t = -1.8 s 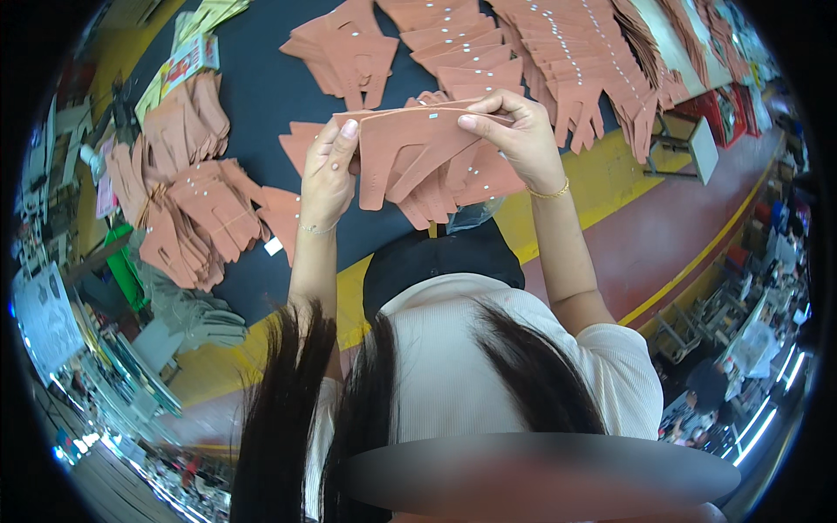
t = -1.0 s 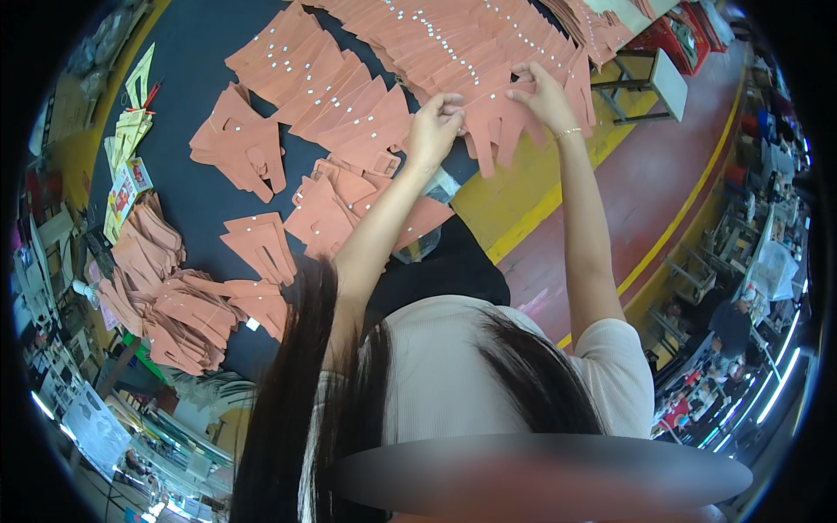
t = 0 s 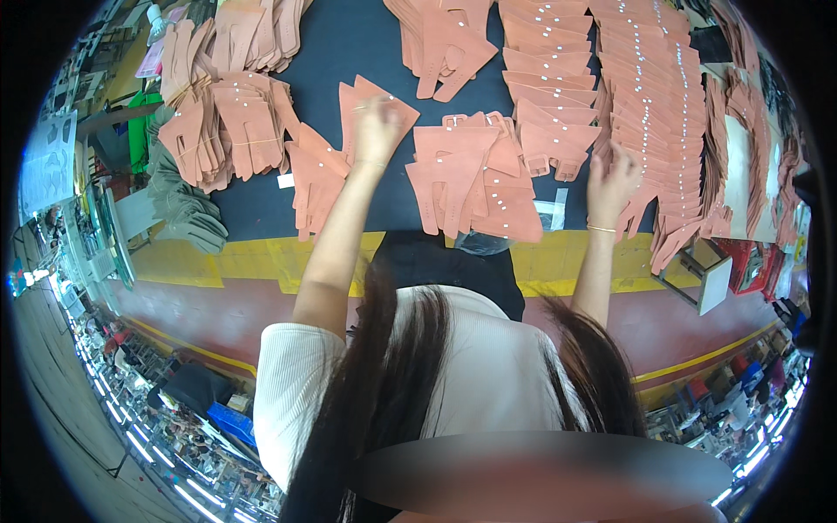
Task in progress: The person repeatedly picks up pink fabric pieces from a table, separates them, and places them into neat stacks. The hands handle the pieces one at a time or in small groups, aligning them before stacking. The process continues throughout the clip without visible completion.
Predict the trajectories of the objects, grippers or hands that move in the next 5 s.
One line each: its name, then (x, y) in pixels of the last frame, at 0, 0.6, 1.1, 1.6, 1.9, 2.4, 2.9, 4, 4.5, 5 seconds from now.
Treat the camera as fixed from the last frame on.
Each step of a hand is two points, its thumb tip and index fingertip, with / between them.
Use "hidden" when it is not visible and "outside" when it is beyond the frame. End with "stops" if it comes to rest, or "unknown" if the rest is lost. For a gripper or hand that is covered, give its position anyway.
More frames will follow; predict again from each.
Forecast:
pink slotted fabric piece: (315, 170) (315, 170) (315, 170) (315, 170) (315, 170) (315, 170) (327, 165) (326, 62) (333, 54) (333, 54)
pink slotted fabric piece: (425, 191) (425, 191) (425, 191) (425, 191) (425, 191) (425, 191) (425, 191) (425, 191) (425, 191) (437, 203)
small fanned stack of pink fabric pieces: (377, 115) (381, 120) (379, 123) (376, 124) (375, 123) (364, 122) (351, 128) stops
left hand: (398, 115)/(392, 100) (385, 114)/(345, 100) (385, 114)/(357, 100) (381, 114)/(350, 99) (382, 114)/(351, 99) (383, 117)/(348, 95) (323, 179)/(294, 168) (298, 68)/(282, 51) (316, 178)/(308, 174) (432, 178)/(424, 164)
right hand: (596, 159)/(613, 143) (491, 143)/(494, 116) (486, 152)/(488, 122) (485, 153)/(486, 124) (485, 153)/(486, 126) (485, 149)/(488, 133) (480, 145)/(487, 139) (480, 146)/(485, 139) (481, 153)/(480, 144) (480, 164)/(478, 153)

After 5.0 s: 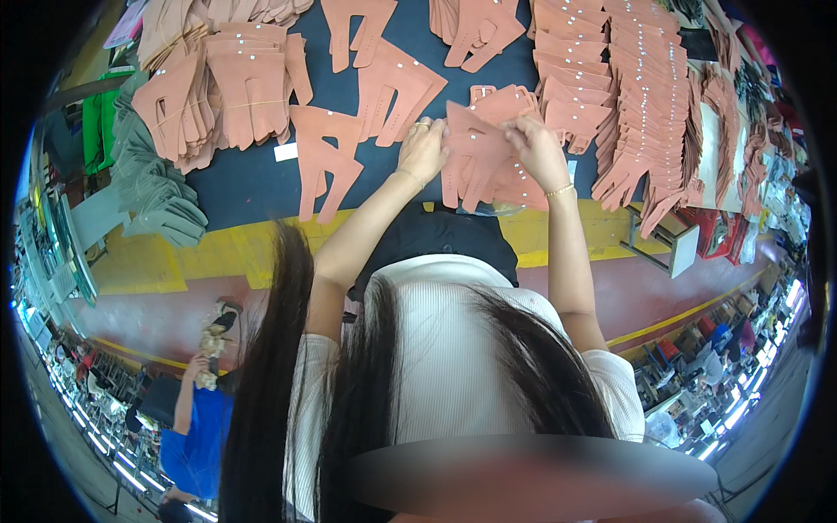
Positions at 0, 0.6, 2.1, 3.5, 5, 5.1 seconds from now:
pink slotted fabric piece: (487, 146) (553, 183) (501, 150) (547, 129) (612, 181) (615, 182)
pink slotted fabric piece: (460, 173) (472, 164) (448, 157) stops
left hand: (448, 149)/(441, 134) (440, 158)/(438, 153) (360, 48)/(334, 36) (473, 12)/(538, 47) (601, 170)/(590, 171) (602, 171)/(590, 175)
right hand: (510, 134)/(507, 124) (604, 182)/(599, 171) (501, 125)/(496, 96) (591, 109)/(600, 104) (627, 167)/(630, 163) (629, 166)/(632, 162)

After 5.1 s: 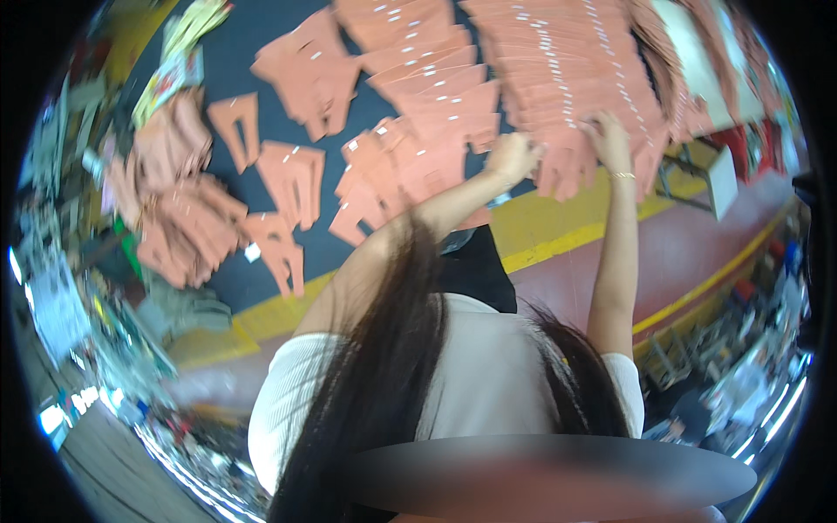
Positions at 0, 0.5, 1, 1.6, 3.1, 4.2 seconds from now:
pink slotted fabric piece: hidden (414, 189) (385, 196) (341, 192) (268, 233) (260, 309)
pink slotted fabric piece: (268, 231) (268, 231) (268, 231) (268, 231) (276, 229) (264, 188)
left hand: (543, 149)/(533, 159) (439, 229)/(434, 239) (345, 219)/(346, 223) (279, 177)/(279, 175) (245, 226)/(250, 222) (239, 205)/(239, 182)
right hand: (582, 125)/(585, 118) (439, 124)/(426, 110) (384, 146)/(376, 137) (396, 166)/(388, 160) (333, 196)/(321, 189) (323, 246)/(322, 231)

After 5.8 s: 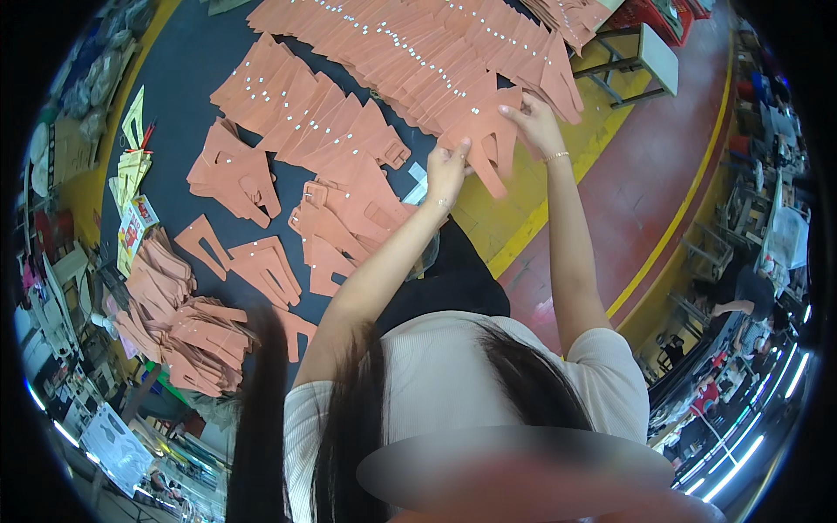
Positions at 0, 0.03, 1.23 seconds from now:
pink slotted fabric piece: (484, 131) (483, 127) (462, 140)
left hand: (467, 141)/(471, 139) (466, 136)/(469, 136) (319, 279)/(321, 277)
right hand: (502, 110)/(502, 104) (500, 106)/(500, 101) (316, 202)/(302, 186)

